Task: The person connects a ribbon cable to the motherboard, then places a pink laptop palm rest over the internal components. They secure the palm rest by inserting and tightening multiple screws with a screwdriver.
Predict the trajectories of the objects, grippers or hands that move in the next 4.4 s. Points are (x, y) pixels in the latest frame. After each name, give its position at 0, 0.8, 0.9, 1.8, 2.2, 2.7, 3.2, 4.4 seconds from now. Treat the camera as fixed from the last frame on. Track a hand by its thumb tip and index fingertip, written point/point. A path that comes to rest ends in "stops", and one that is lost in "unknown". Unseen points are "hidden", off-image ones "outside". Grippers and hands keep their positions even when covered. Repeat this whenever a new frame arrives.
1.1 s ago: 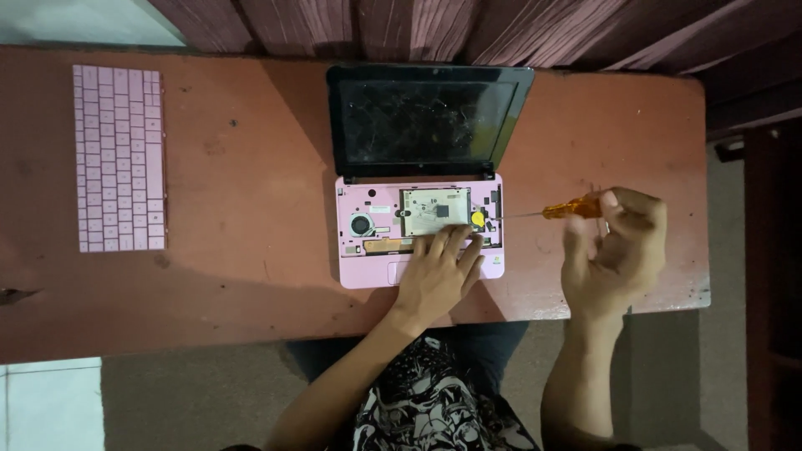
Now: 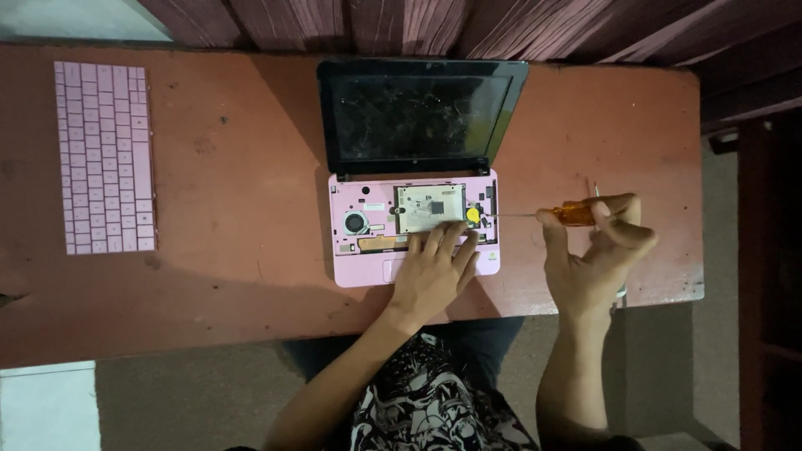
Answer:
orange-handled screwdriver: (561, 215) (560, 216) (562, 218) (552, 213) (588, 227) (570, 290) (573, 300) (576, 297)
left hand: (478, 256)/(475, 235) (471, 258)/(467, 243) (443, 256)/(445, 237) (201, 136)/(206, 127) (190, 146)/(194, 145) (431, 275)/(435, 260) (442, 279)/(448, 269) (445, 275)/(439, 233)
right hand: (547, 209)/(599, 213) (571, 206)/(619, 221) (591, 216)/(626, 239) (551, 212)/(597, 208) (576, 215)/(652, 208) (603, 289)/(601, 280) (608, 305)/(605, 294) (609, 299)/(610, 286)

